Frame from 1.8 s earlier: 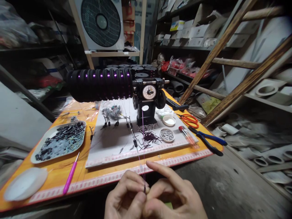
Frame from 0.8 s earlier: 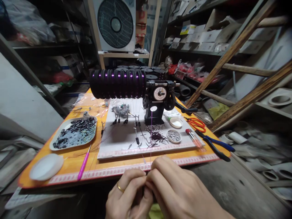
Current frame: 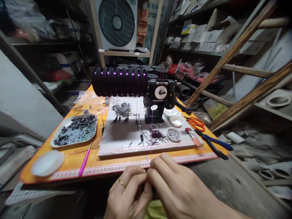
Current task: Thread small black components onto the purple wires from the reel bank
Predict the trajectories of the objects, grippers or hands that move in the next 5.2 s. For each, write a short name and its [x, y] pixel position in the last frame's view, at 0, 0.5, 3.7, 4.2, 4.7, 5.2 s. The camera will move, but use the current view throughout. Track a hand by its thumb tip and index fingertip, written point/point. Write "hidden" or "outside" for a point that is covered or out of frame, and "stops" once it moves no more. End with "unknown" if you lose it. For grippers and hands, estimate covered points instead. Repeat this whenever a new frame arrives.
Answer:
thin purple wire: [151, 151] [151, 145] [149, 153] [150, 152] [150, 152] [149, 146]
small black component: hidden hidden hidden hidden [149, 174] [147, 165]
right hand: [157, 176]/[153, 190] [164, 160]/[158, 175] [163, 179]/[157, 181] [162, 177]/[160, 176] [156, 177]/[157, 174] [151, 174]/[154, 170]

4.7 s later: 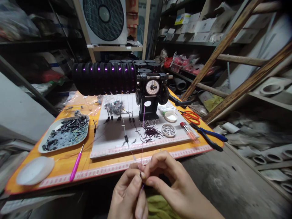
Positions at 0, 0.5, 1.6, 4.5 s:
thin purple wire: [142, 151] [141, 145] [140, 141] [134, 144]
small black component: [141, 175] [139, 165] [137, 165] [130, 162]
left hand: [141, 170]/[143, 174] [141, 164]/[141, 166] [137, 168]/[141, 168] [131, 163]/[134, 166]
right hand: [148, 176]/[149, 174] [142, 174]/[147, 170] [143, 145]/[146, 152] [153, 183]/[145, 184]

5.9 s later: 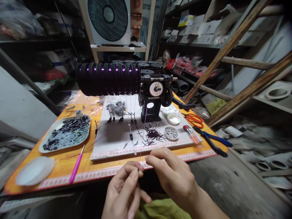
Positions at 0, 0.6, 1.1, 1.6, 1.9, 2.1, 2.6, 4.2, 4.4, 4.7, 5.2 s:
thin purple wire: [141, 151] [141, 149] [142, 148] [143, 148] [145, 149] [143, 149] [142, 150] [134, 136] [132, 139] hidden hidden
small black component: [138, 168] [138, 168] [138, 168] [141, 169] [145, 169] [141, 169] [139, 169] hidden hidden hidden hidden
left hand: [139, 168]/[143, 171] [140, 168]/[139, 170] [140, 168]/[140, 174] [144, 170]/[144, 178] [147, 171]/[146, 178] [143, 168]/[143, 176] [139, 169]/[142, 173] unknown
right hand: [157, 162]/[146, 165] [146, 189]/[146, 188] [149, 190]/[148, 188] [148, 186]/[148, 176] [146, 180]/[147, 172] [146, 182]/[145, 173] [159, 162]/[146, 170] [117, 193]/[109, 190] [105, 202]/[115, 204] unknown

